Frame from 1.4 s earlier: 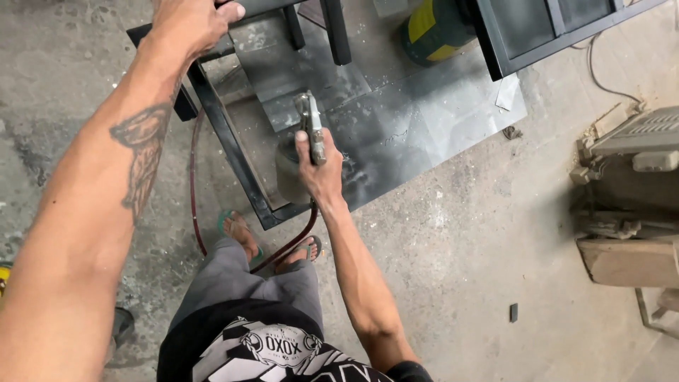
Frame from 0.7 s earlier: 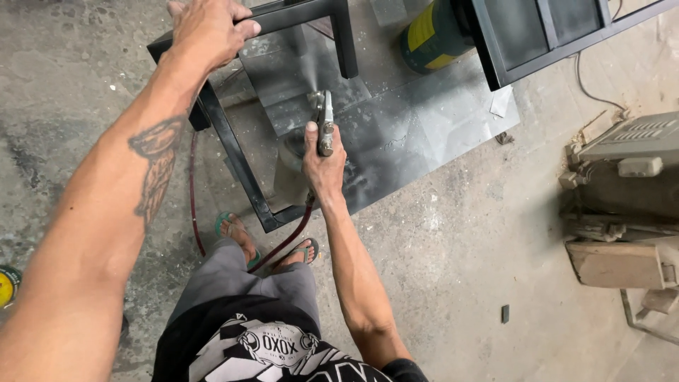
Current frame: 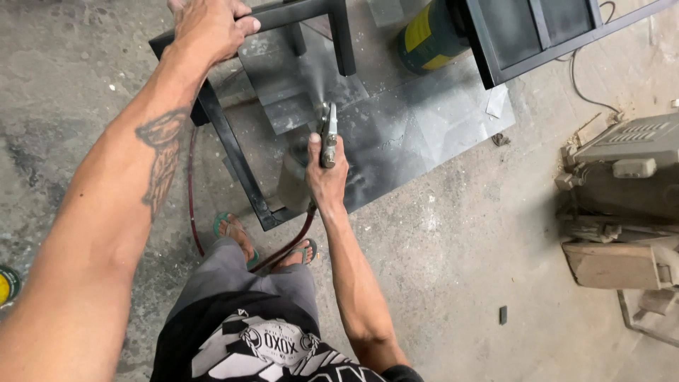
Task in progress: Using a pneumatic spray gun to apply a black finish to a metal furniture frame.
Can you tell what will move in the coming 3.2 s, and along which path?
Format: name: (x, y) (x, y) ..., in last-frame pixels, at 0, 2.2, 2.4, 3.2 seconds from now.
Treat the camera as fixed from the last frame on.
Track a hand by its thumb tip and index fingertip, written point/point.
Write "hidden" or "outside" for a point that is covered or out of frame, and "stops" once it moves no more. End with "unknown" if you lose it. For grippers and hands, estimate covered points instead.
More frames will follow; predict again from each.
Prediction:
metal spray gun with paint cup: (320, 144) (300, 164) (287, 156) (319, 187)
black metal stool frame: (265, 37) hidden hidden (263, 22)
red air hose: (283, 249) (301, 255) (297, 250) (301, 272)
right hand: (314, 137)/(317, 148) (322, 160)/(297, 167) (302, 148)/(290, 160) (315, 205)/(308, 194)

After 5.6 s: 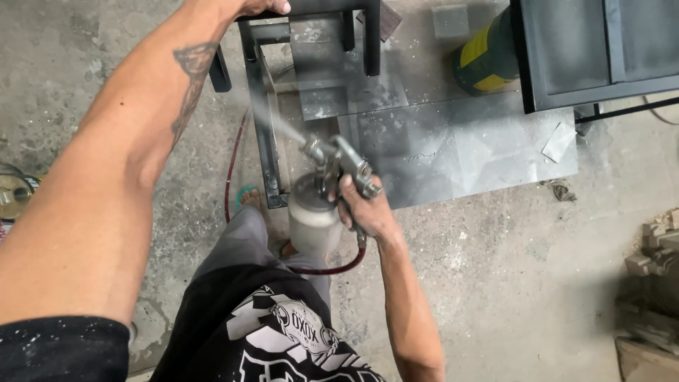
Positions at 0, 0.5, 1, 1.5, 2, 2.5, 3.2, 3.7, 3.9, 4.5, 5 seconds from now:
metal spray gun with paint cup: (329, 183) (299, 223) (304, 247) (348, 270) (360, 284) (363, 285) (328, 303) (331, 340) (331, 336) (272, 347) (348, 333)
black metal stool frame: hidden hidden (309, 47) (303, 104) (296, 118) (296, 120) (310, 141) stops
red air hose: (318, 272) (220, 195) (215, 193) (318, 335) (325, 346) (329, 346) (268, 372) outside outside outside outside
right hand: (343, 164)/(324, 184) (285, 250)/(295, 235) (298, 268)/(300, 257) (349, 283)/(345, 276) (370, 288)/(350, 303) (370, 288)/(345, 315) (338, 304)/(328, 318) (340, 342)/(333, 347) (335, 340)/(337, 335) (262, 355)/(273, 347) (353, 332)/(352, 328)

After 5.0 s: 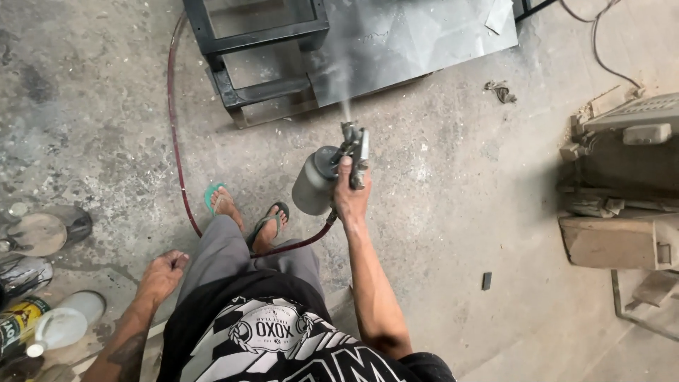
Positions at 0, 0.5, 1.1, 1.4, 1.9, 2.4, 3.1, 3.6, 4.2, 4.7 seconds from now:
metal spray gun with paint cup: (337, 162) (336, 159) (277, 178) (272, 169) (301, 144) (370, 122) (477, 21) outside outside outside
red air hose: (292, 246) (296, 238) (278, 256) (275, 252) (300, 231) (370, 192) (493, 88) (466, 83) (435, 52) (425, 56)
left hand: (183, 255)/(187, 261) (184, 258)/(187, 266) (188, 273)/(193, 280) (190, 277)/(193, 285) (214, 252)/(218, 259) (244, 215)/(245, 222) (326, 185)/(326, 188) (351, 179)/(348, 185) (344, 196)/(349, 205) (345, 194)/(352, 201)
right hand: (342, 154)/(340, 163) (345, 144)/(340, 152) (272, 178)/(278, 180) (264, 161)/(273, 167) (317, 134)/(304, 147) (376, 106)/(372, 124) (475, 9)/(474, 33) outside/(441, 9) outside outside

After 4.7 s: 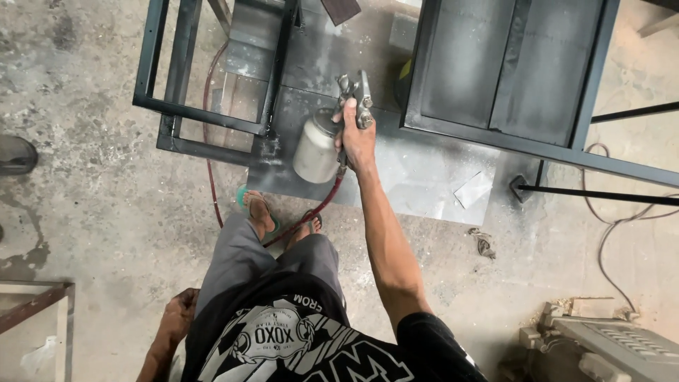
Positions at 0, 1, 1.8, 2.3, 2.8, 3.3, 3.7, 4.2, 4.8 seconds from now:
metal spray gun with paint cup: (338, 119) (318, 235) (243, 185) (155, 115) (82, 122) (65, 186) (47, 213) outside outside
red air hose: (297, 225) (319, 301) (227, 270) (185, 231) (77, 212) (29, 214) (26, 244) outside outside
left hand: (201, 290)/(207, 300) (217, 308)/(221, 305) (249, 272)/(251, 267) (204, 236)/(204, 221) (72, 219)/(79, 209) (27, 218)/(35, 210) (25, 252)/(36, 241) outside outside
right hand: (351, 99)/(338, 110) (314, 238)/(317, 233) (236, 169)/(251, 190) (150, 85)/(164, 106) (76, 87)/(112, 103) (55, 167)/(103, 174) (36, 194)/(67, 200) outside outside

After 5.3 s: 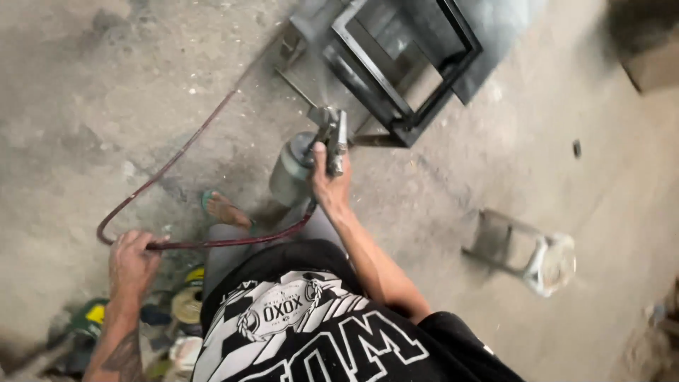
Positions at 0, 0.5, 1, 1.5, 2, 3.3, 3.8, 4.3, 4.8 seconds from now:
metal spray gun with paint cup: (317, 151) (340, 201) (336, 197) (312, 169) (276, 132) outside outside outside outside
red air hose: (164, 245) (151, 217) (150, 213) (131, 217) (104, 216) outside outside outside outside
left hand: (165, 240)/(153, 250) (152, 216)/(142, 221) (132, 218)/(146, 209) (117, 221)/(127, 215) (97, 216)/(98, 218) outside outside outside outside
right hand: (319, 146)/(323, 137) (354, 193)/(355, 194) (352, 186)/(355, 186) (313, 163)/(324, 158) (275, 119)/(282, 124) outside outside outside outside

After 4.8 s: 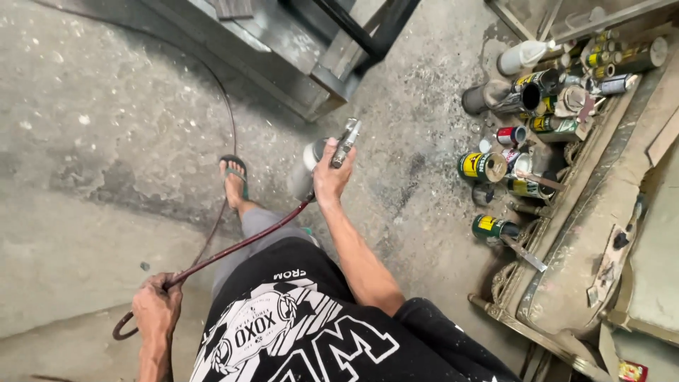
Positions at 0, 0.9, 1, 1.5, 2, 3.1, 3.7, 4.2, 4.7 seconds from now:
metal spray gun with paint cup: (330, 152) (242, 51) (232, 39) outside outside outside outside outside outside
red air hose: (186, 274) (106, 219) (92, 209) outside outside outside outside outside outside
left hand: (177, 279)/(178, 279) (93, 219)/(96, 222) (80, 207)/(86, 212) outside outside outside outside outside outside
right hand: (334, 141)/(334, 149) (227, 41)/(240, 56) (215, 29)/(233, 46) outside outside outside outside outside outside

